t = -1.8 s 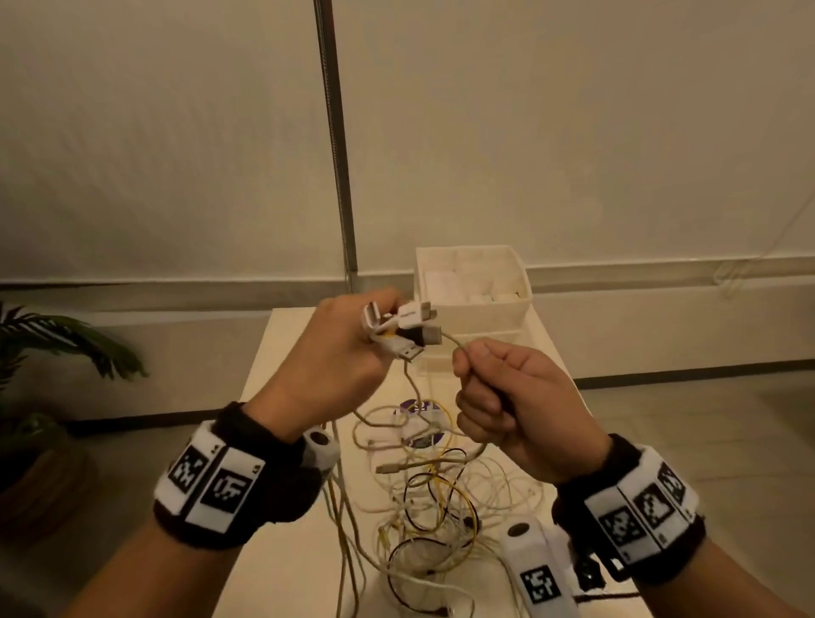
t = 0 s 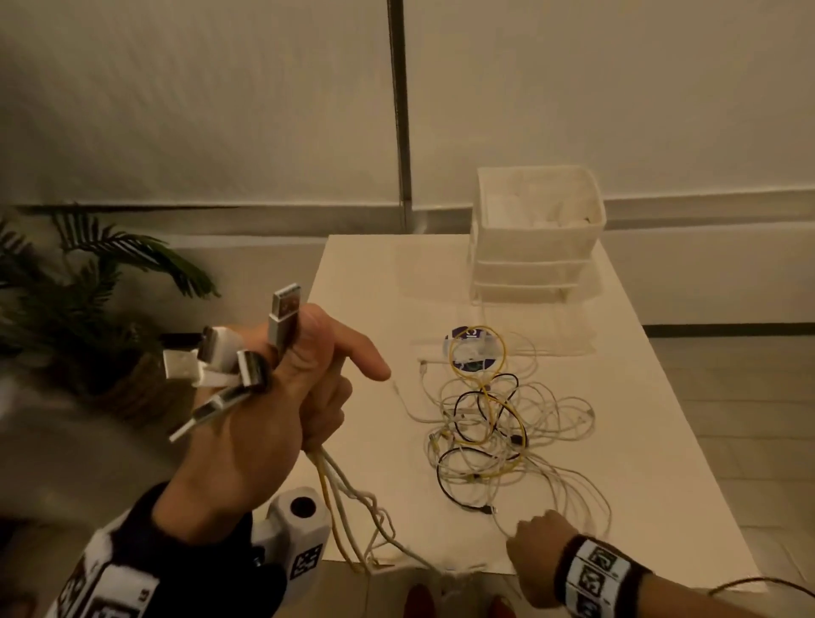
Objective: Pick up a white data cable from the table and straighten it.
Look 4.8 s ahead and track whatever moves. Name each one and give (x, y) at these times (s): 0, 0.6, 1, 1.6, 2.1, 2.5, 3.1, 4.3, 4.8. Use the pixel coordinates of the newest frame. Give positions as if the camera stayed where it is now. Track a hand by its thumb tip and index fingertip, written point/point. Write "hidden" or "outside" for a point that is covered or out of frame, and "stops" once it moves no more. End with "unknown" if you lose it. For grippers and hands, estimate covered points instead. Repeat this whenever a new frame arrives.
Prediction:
bundle of data cables: (248, 370) (249, 331) (312, 263) (449, 180) (341, 116) (511, 247) (338, 120) (495, 220) (381, 171)
white data cable: (420, 418) (420, 418) (493, 316) (502, 229) (466, 280) (544, 278) (509, 216) (528, 257) (478, 271)
left hand: (325, 318)/(379, 367) (292, 292)/(322, 278) (343, 239)/(404, 263) (508, 140)/(559, 193) (387, 71)/(429, 151) (550, 259)/(524, 272) (384, 94)/(366, 131) (508, 226)/(504, 238) (412, 162)/(417, 174)
right hand: (515, 569)/(524, 549) (414, 410)/(412, 402) (513, 263)/(510, 269) (516, 224)/(505, 219) (502, 302)/(502, 335) (556, 271)/(567, 312) (555, 258)/(545, 289) (567, 237)/(540, 260) (573, 378)/(552, 404)

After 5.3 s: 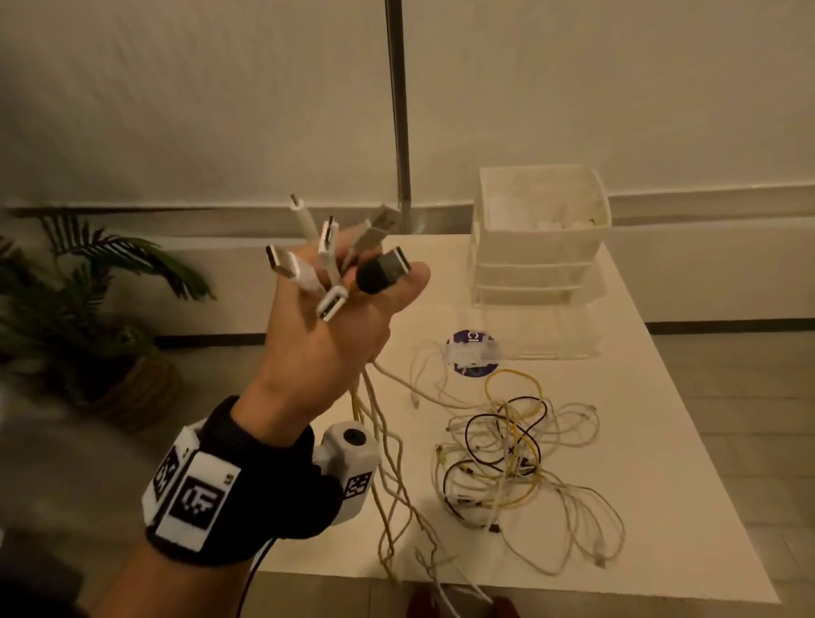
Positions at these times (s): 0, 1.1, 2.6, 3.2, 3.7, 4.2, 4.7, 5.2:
bundle of data cables: (341, 270) (280, 311) (534, 306) (417, 201) (406, 151) (531, 273) (324, 94) (428, 170)
white data cable: (433, 380) (411, 352) (703, 338) (597, 244) (568, 194) (533, 188) (517, 179) (618, 151)
left hand: (422, 278)/(380, 306) (311, 286)/(352, 277) (539, 328)/(544, 334) (451, 204)/(452, 178) (434, 158)/(449, 182) (520, 275)/(563, 222) (357, 106)/(352, 105) (511, 161)/(494, 144)

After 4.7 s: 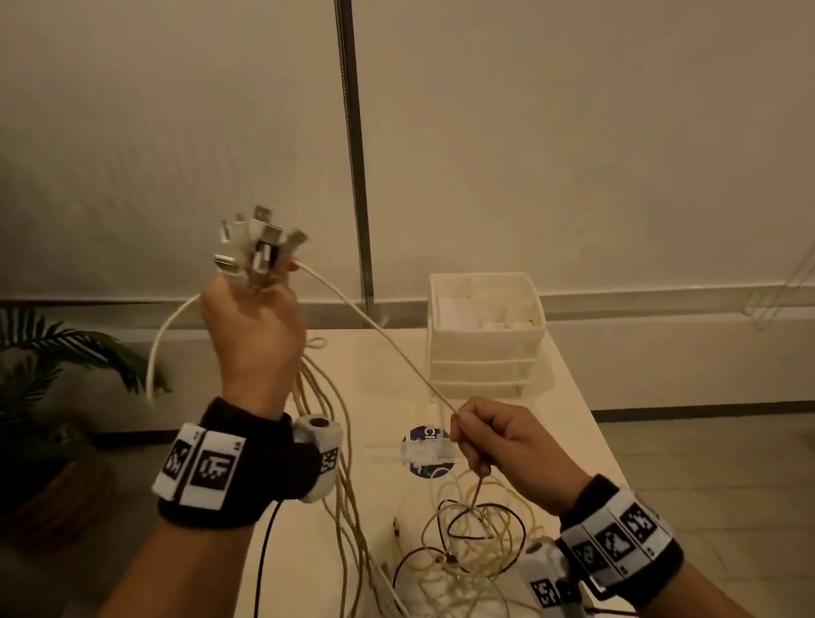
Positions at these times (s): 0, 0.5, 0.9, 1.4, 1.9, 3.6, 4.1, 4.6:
bundle of data cables: (259, 252) (335, 316) (446, 378) (237, 268) (423, 346) hidden hidden (119, 347)
white data cable: (388, 338) (451, 322) (474, 446) (375, 352) (470, 457) hidden hidden (301, 538)
white data cable: hidden hidden hidden hidden hidden outside outside (532, 524)
left hand: (285, 261)/(284, 258) (400, 312)/(392, 294) (430, 381)/(447, 385) (260, 273)/(275, 273) (418, 357)/(442, 358) unknown
right hand: (462, 411)/(457, 439) (492, 377)/(482, 398) (476, 369)/(460, 395) (461, 416)/(456, 445) (461, 348)/(449, 376) outside outside (549, 423)/(551, 446)

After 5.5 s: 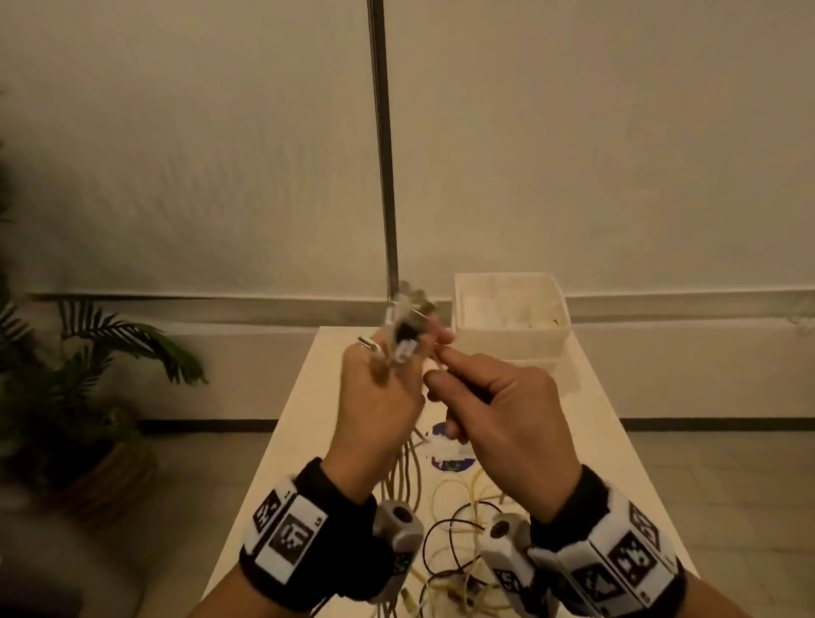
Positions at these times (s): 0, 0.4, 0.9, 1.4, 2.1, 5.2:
bundle of data cables: (402, 331) (201, 280) (382, 325) (465, 388) (444, 365) hidden
white data cable: (436, 367) (469, 414) (459, 372) (494, 438) (481, 384) hidden
left hand: (431, 316)/(446, 338) (246, 255)/(248, 314) (396, 337)/(414, 350) (449, 391)/(491, 381) (442, 370)/(456, 382) unknown
right hand: (436, 375)/(417, 362) (497, 419)/(527, 445) (483, 382)/(467, 419) (480, 378)/(480, 411) (483, 367)/(477, 401) unknown

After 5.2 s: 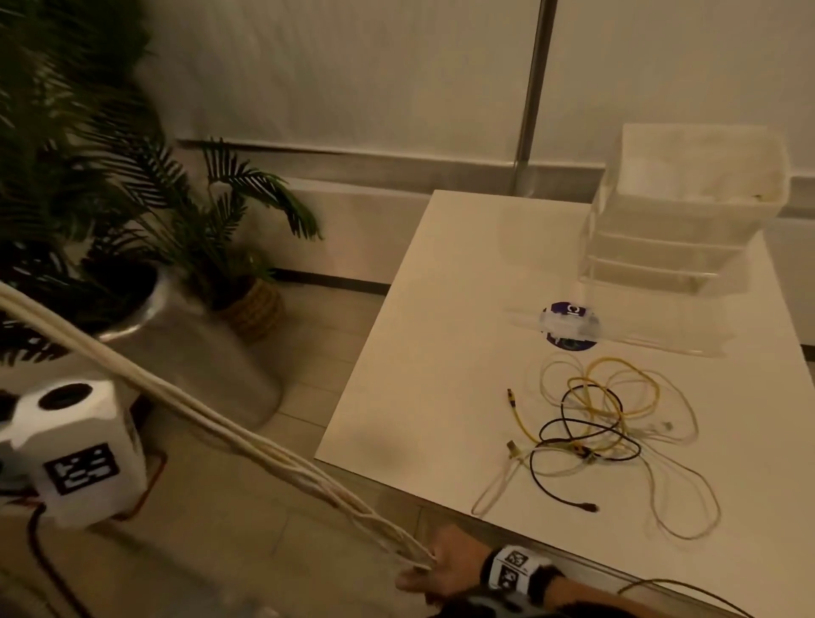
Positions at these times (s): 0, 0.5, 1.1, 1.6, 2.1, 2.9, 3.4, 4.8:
bundle of data cables: hidden hidden hidden hidden (232, 167) (525, 147) (599, 140) (479, 91)
white data cable: (497, 491) (497, 491) (497, 491) (497, 491) (473, 483) (634, 233) (603, 265) (697, 260)

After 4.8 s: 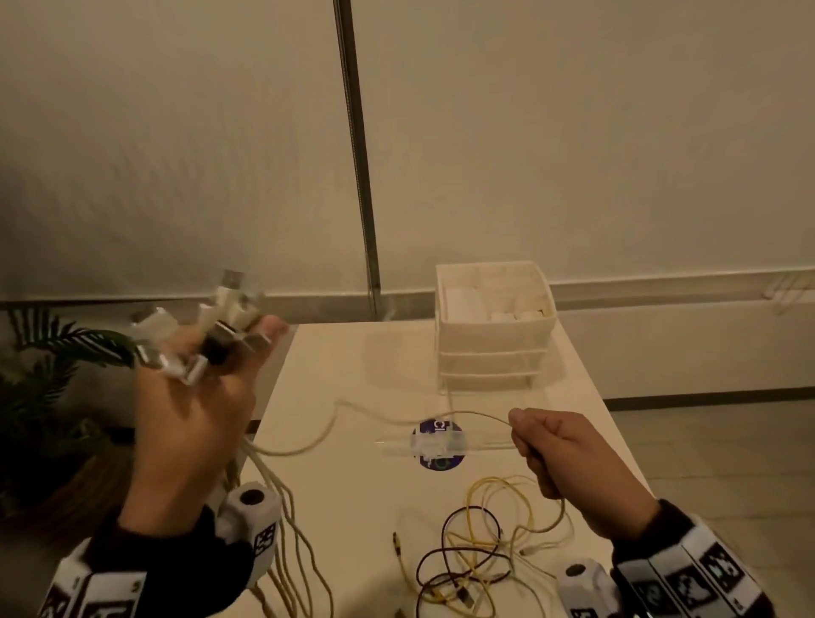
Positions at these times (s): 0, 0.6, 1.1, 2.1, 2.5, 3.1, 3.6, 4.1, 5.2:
bundle of data cables: (214, 338) (306, 342) (307, 370) (402, 397) (211, 398) (25, 584) (115, 531) (122, 507) (331, 339)
white data cable: (471, 413) (421, 394) (427, 370) (457, 426) (337, 468) hidden hidden hidden hidden
black cable: (463, 558) (463, 558) (463, 558) (463, 558) (463, 558) (463, 558) (463, 558) (479, 547) (428, 447)
left hand: (274, 323)/(279, 332) (339, 339)/(350, 355) (333, 358)/(335, 328) (405, 403)/(417, 410) (262, 392)/(271, 390) (109, 552)/(160, 586) (190, 501)/(237, 476) (183, 484)/(230, 477) (365, 335)/(386, 308)
right hand: (511, 412)/(531, 458) (496, 430)/(490, 472) (491, 401)/(492, 442) (470, 435)/(455, 462) outside outside outside (462, 613)/(433, 573) (412, 337)/(393, 333)

